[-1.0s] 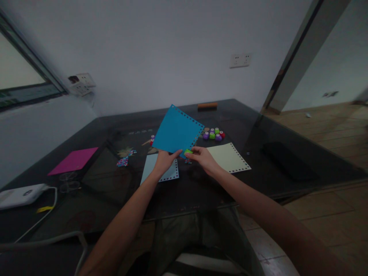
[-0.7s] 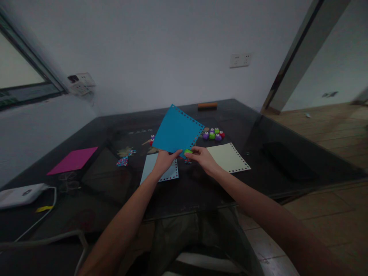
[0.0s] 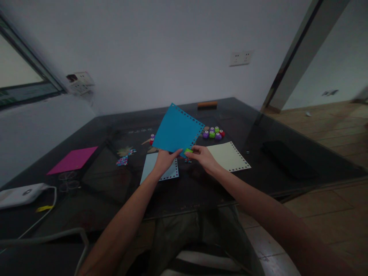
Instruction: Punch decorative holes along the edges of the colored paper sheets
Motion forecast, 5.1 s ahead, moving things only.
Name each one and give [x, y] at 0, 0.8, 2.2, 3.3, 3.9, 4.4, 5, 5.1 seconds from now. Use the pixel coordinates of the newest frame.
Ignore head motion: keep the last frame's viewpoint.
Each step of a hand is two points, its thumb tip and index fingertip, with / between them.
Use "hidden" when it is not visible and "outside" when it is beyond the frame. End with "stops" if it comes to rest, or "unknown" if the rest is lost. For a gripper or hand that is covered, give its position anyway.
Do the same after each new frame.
bright blue paper sheet: [177, 130] [178, 131] [178, 131] [168, 128] stops
right hand: [184, 154]/[186, 152] [185, 154]/[185, 151] [185, 154]/[186, 152] [195, 140]/[190, 147] [188, 147]/[191, 156] [188, 148]/[189, 154] [188, 154]/[187, 145] [189, 154]/[188, 145]

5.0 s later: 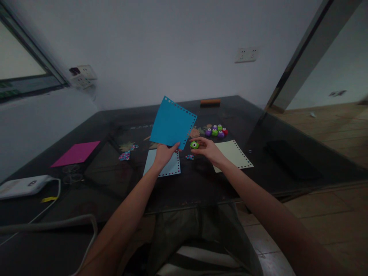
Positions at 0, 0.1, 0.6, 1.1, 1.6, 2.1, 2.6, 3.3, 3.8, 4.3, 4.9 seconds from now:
bright blue paper sheet: [172, 125] [172, 125] [170, 122] [171, 123] [170, 123] [171, 124] [173, 124] [172, 125] [176, 125] [179, 127] [198, 136]
green craft punch: [194, 145] [195, 145] [195, 144] [196, 143] [209, 127] [204, 128] [201, 133] [203, 132] [206, 132] [209, 135] hidden
left hand: [179, 143]/[178, 148] [178, 144]/[178, 148] [176, 141]/[174, 147] [177, 141]/[175, 147] [176, 141]/[175, 146] [176, 141]/[175, 146] [177, 142]/[175, 147] [178, 142]/[175, 147] [179, 143]/[177, 147] [180, 144]/[178, 146] [188, 149]/[184, 153]
right hand: [191, 151]/[190, 142] [191, 151]/[191, 141] [192, 150]/[191, 141] [193, 148]/[195, 140] [206, 130]/[206, 126] [202, 130]/[204, 127] [200, 133]/[202, 132] [205, 131]/[204, 130] [207, 134]/[206, 132] [209, 136]/[208, 130] [219, 136]/[216, 137]

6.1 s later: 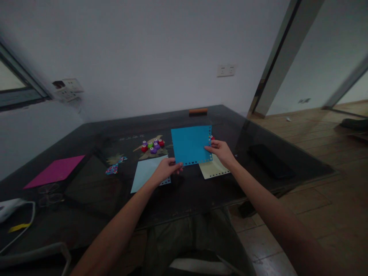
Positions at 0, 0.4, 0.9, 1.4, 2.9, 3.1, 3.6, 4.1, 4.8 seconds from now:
bright blue paper sheet: [191, 145] [192, 145] [195, 145] [200, 144] [216, 160] [216, 160] [216, 161] stops
left hand: [184, 164]/[181, 168] [183, 163]/[180, 167] [184, 162]/[181, 167] [181, 159]/[182, 162] [198, 178]/[203, 169] stops
right hand: [204, 148]/[203, 145] [205, 148]/[205, 145] [208, 144]/[209, 145] [212, 142]/[214, 140] [225, 155]/[225, 148] [225, 155]/[225, 148] [227, 154]/[227, 147] [228, 156]/[226, 152] [228, 156]/[226, 152]

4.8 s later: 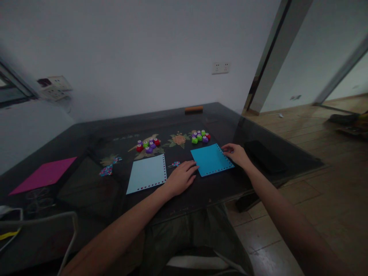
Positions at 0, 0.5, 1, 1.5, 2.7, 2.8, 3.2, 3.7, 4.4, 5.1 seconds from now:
pale blue paper sheet: [147, 172] [147, 172] [147, 172] [148, 172] [142, 170] [140, 170] [143, 162] [161, 143] [177, 137] [180, 134]
left hand: [195, 176]/[200, 168] [156, 155]/[159, 153] [142, 167]/[141, 159] [144, 170]/[144, 159] [133, 154]/[131, 155] [132, 154]/[130, 154] [131, 151]/[130, 154] unknown
right hand: [224, 153]/[222, 149] [212, 145]/[210, 142] [159, 156]/[161, 153] [159, 162]/[159, 155] [157, 159]/[160, 161] [157, 161]/[159, 162] [159, 154]/[164, 157] [175, 139]/[179, 143] [184, 150]/[184, 147] [185, 148]/[185, 145]

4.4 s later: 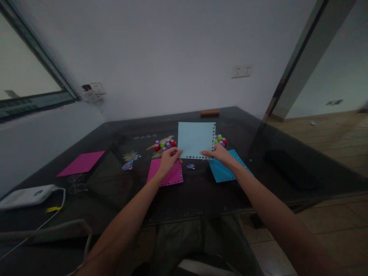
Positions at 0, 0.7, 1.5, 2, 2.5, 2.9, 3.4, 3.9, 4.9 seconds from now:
pale blue paper sheet: [196, 140] [199, 137] [198, 138] [198, 137] [199, 137] [202, 135] [203, 133] stops
purple craft punch: [163, 149] [163, 149] [164, 150] [164, 151] [165, 150] [176, 148] [179, 150] [180, 148] [183, 150]
left hand: [182, 151]/[182, 155] [159, 145]/[161, 146] [169, 152]/[167, 149] [169, 154]/[164, 152] [169, 153]/[167, 149] [180, 152]/[179, 146] [178, 147]/[180, 146] [182, 150]/[181, 147] [185, 153]/[183, 148]
right hand: [201, 153]/[201, 150] [202, 151]/[202, 149] [201, 151]/[202, 149] [201, 151]/[202, 149] [202, 151]/[203, 149] [203, 149]/[203, 145] stops

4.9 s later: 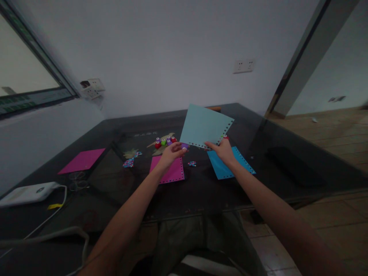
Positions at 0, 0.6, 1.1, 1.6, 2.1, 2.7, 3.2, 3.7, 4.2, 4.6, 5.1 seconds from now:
pale blue paper sheet: [205, 126] [202, 129] [200, 131] [200, 132] stops

